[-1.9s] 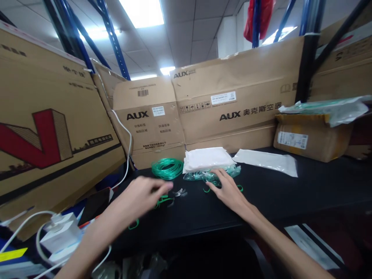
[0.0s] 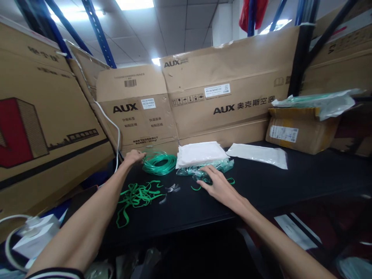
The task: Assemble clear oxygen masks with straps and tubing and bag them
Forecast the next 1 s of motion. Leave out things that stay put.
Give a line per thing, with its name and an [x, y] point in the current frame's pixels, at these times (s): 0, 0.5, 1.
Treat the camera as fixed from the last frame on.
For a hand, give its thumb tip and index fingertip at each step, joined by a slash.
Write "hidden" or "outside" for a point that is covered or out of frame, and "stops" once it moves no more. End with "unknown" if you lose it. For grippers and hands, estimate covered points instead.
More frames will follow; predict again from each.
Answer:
clear oxygen mask with green strap: [206, 179] [207, 179] [234, 151]
coil of green oxygen tubing: [151, 156] [145, 143] [193, 187]
left hand: [148, 155]/[145, 153] [151, 136]/[146, 133] [177, 176]/[175, 173]
right hand: [198, 180]/[197, 172] [197, 179]/[197, 171] [226, 150]/[229, 145]

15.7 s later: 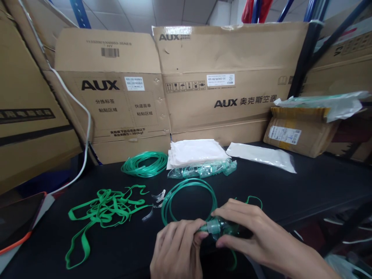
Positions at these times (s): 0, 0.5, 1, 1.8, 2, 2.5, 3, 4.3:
clear oxygen mask with green strap: [222, 228] [224, 223] [219, 226] [215, 226] [216, 225] [220, 220] [223, 222] [223, 222]
right hand: [216, 246]/[211, 224] [225, 234]/[211, 214] [220, 241]/[207, 221] [219, 238]/[205, 220] [220, 235]/[206, 221] [218, 234]/[209, 212] [214, 235]/[211, 223] [211, 234]/[210, 222]

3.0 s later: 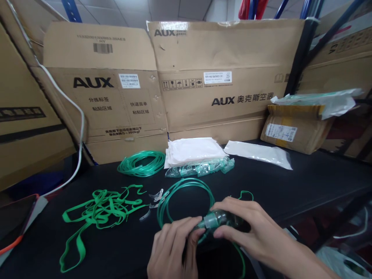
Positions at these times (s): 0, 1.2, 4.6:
clear oxygen mask with green strap: [221, 220] [220, 220] [225, 213]
left hand: [193, 227]/[201, 221] [190, 223]/[202, 224] [174, 224]/[182, 208]
right hand: [212, 233]/[209, 221] [208, 233]/[208, 220] [229, 223]/[214, 205]

